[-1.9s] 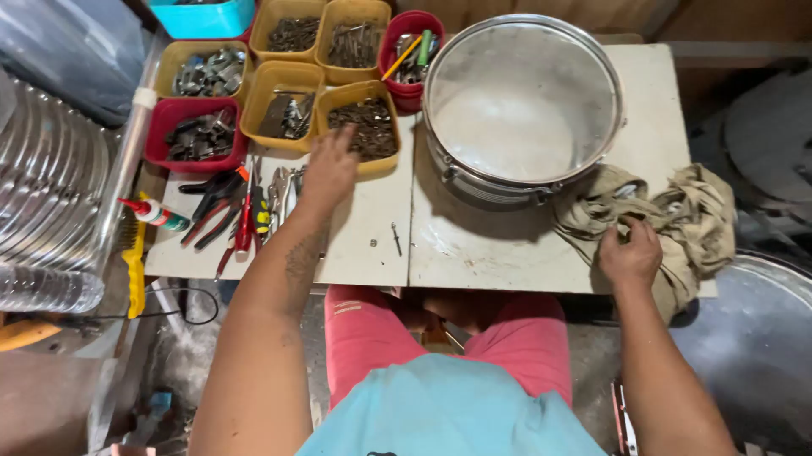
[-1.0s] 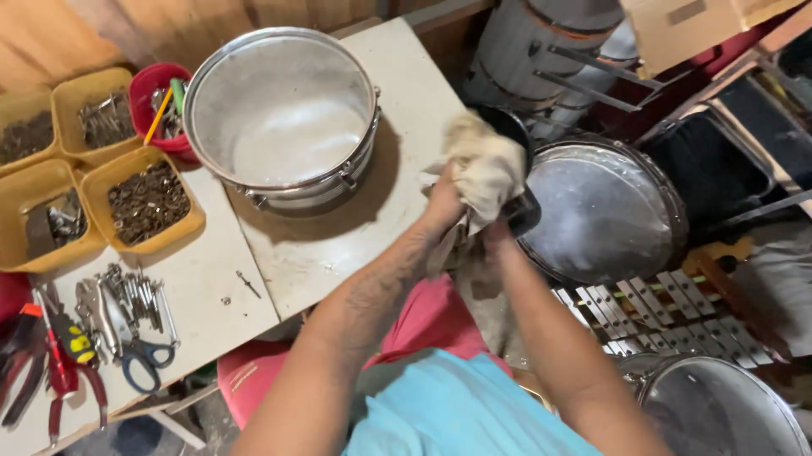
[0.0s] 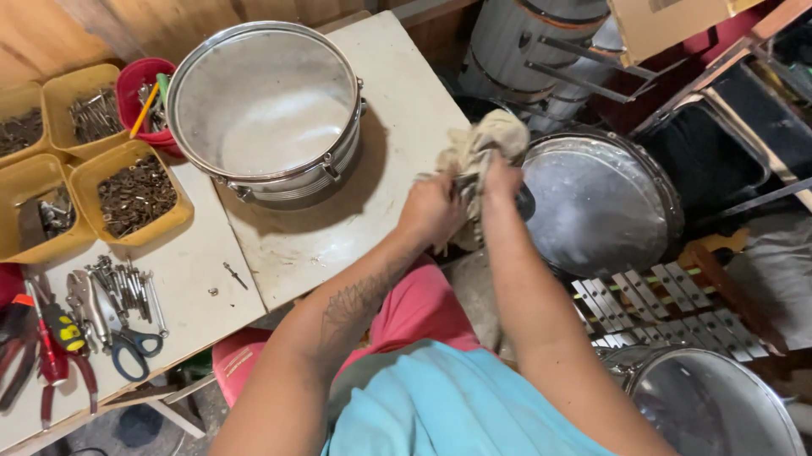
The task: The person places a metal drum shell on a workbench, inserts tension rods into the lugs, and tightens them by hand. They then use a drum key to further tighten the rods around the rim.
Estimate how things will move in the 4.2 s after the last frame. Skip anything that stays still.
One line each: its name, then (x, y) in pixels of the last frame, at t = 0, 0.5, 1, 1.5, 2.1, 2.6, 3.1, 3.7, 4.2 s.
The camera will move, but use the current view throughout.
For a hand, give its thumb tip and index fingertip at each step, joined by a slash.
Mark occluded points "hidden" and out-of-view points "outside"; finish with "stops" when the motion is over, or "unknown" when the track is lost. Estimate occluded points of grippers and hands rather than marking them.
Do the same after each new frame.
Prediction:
crumpled beige cloth: (480, 158) (454, 181) (462, 163) (539, 115) (475, 156) (483, 145) (445, 157) (454, 164) (454, 164)
left hand: (463, 190)/(457, 178) (490, 166)/(464, 128) (448, 164)/(447, 146) (439, 188)/(424, 154) (448, 199)/(445, 182) (338, 248)/(336, 243) (170, 304)/(168, 307) (227, 299)/(225, 301) (211, 334)/(208, 327)
right hand: (490, 149)/(502, 157) (489, 168)/(492, 169) (473, 152)/(474, 146) (554, 96)/(565, 111) (501, 138)/(504, 139) (526, 115)/(535, 113) (394, 171)/(420, 120) (294, 268)/(292, 264) (198, 174)/(199, 162)

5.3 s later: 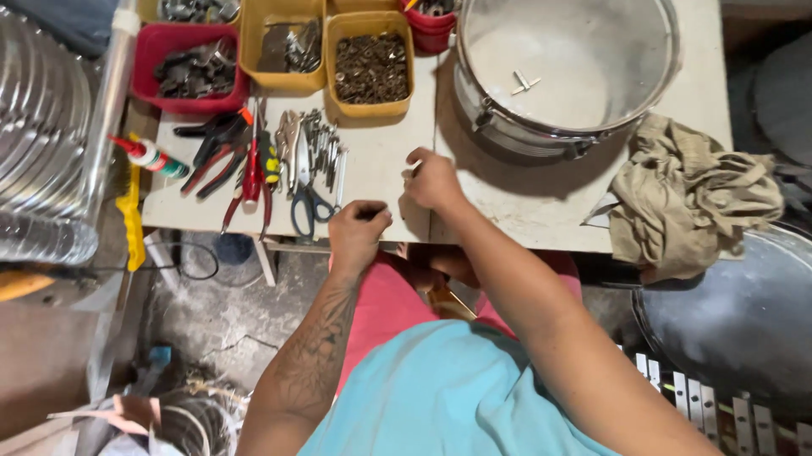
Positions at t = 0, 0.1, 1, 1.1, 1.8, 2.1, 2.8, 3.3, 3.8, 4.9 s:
metal drum with chrome rim: (566, 48) (566, 48) (566, 48) (566, 48) (566, 48) (566, 48) (566, 48) (566, 48) (566, 48) (540, 85)
dark metal tension rod: (415, 168) (408, 184) (469, 179) (479, 177) (518, 178) (520, 182) (517, 189) (585, 195) (663, 220) hidden
left hand: (388, 213)/(380, 203) (394, 209)/(385, 199) (460, 193)/(455, 179) (472, 192)/(466, 179) (520, 185)/(514, 172) (518, 175)/(504, 166) (520, 191)/(508, 175) (595, 182)/(567, 181) (592, 164)/(560, 171) (503, 196)/(475, 200)
right hand: (409, 180)/(408, 162) (410, 177)/(409, 155) (487, 171)/(493, 154) (496, 170)/(503, 154) (536, 177)/(539, 164) (536, 189)/(539, 176) (531, 196)/(532, 185) (606, 211)/(601, 210) (685, 224)/(685, 216) (635, 165)/(645, 162)

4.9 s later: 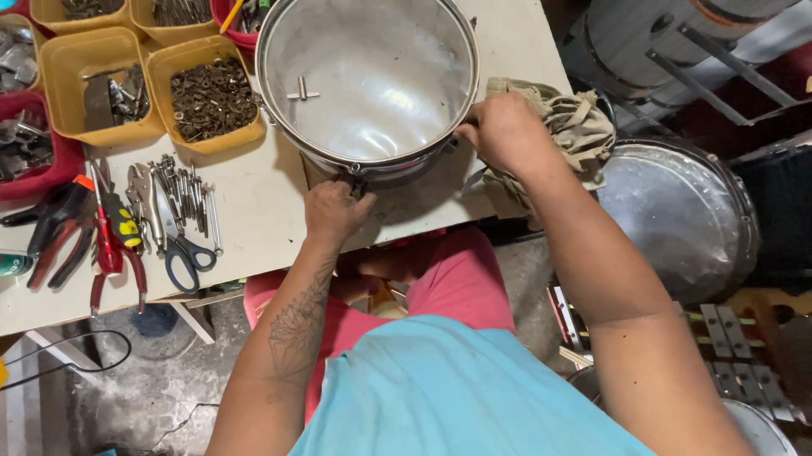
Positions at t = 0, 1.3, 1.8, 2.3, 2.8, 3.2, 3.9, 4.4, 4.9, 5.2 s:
left hand: (371, 193)/(347, 204) (367, 195)/(346, 203) (366, 196)/(346, 205) (366, 195)/(345, 204) (366, 195)/(345, 203) (367, 196)/(346, 203) (366, 195)/(346, 203) (366, 195)/(344, 204) (398, 176)/(381, 184) (355, 147)/(300, 166)
right hand: (463, 134)/(474, 128) (462, 135)/(470, 127) (460, 144)/(464, 128) (460, 139)/(460, 131) (458, 137)/(458, 132) (458, 136)/(460, 132) (467, 149)/(470, 136) (462, 145)/(460, 134) stops

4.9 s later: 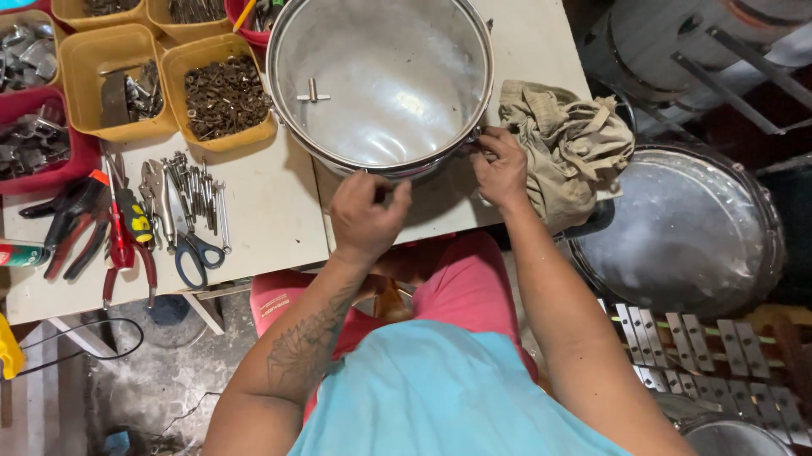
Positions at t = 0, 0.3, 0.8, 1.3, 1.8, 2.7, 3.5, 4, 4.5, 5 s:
metal drum with chrome rim: (381, 77) (381, 76) (380, 70) (388, 67) (398, 63) (404, 51) stops
left hand: (408, 184)/(390, 192) (365, 154)/(311, 170) (403, 140)/(373, 161) (421, 136)/(421, 168) (420, 135)/(420, 161) (418, 121)/(417, 152) stops

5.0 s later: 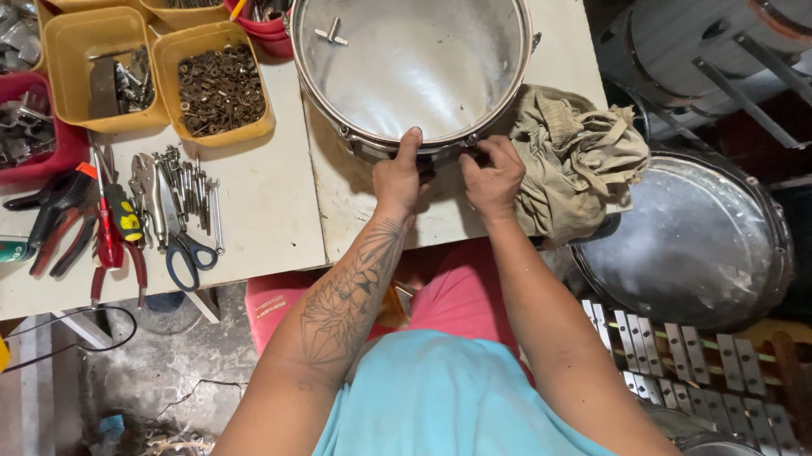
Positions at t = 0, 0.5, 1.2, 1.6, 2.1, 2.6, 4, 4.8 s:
metal drum with chrome rim: (411, 53) (408, 51) (409, 51) (415, 70) (420, 91) stops
T-shaped metal drum key: (332, 33) (332, 33) (332, 33) (332, 33) (357, 29) hidden hidden (322, 138)
left hand: (425, 129)/(417, 162) (424, 129)/(419, 162) (422, 132)/(416, 161) (371, 154)/(361, 196) (351, 30)/(345, 29) (375, 84)/(381, 69) (405, 187)/(362, 192) (327, 135)/(333, 115)
right hand: (465, 154)/(474, 148) (465, 152)/(473, 146) (465, 153)/(471, 148) (491, 170)/(513, 152) (534, 167)/(552, 155) (537, 168)/(550, 160) (515, 188)/(529, 170) (536, 197)/(541, 176)

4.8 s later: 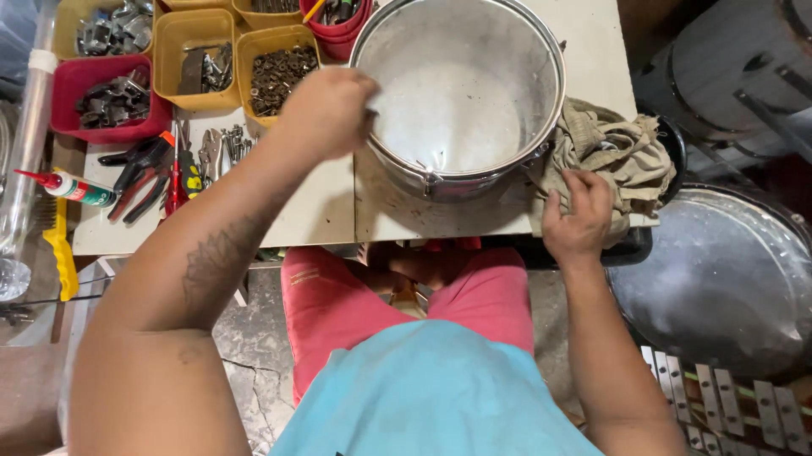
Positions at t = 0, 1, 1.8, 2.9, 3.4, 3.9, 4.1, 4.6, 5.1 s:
metal drum with chrome rim: (457, 86) (450, 90) (427, 80) stops
T-shaped metal drum key: (369, 113) hidden hidden hidden (540, 71) (546, 75) (551, 74) (549, 69) (544, 79)
left hand: (374, 112)/(381, 96) (356, 150)/(352, 124) (365, 166)/(361, 152) stops
right hand: (558, 191)/(564, 171) (425, 188)/(449, 174) (487, 159)/(483, 155) (463, 160)/(495, 166) (548, 72)/(546, 59) (577, 82)/(546, 72) (582, 84)/(550, 80) (553, 72)/(554, 49) (548, 89)/(544, 72)

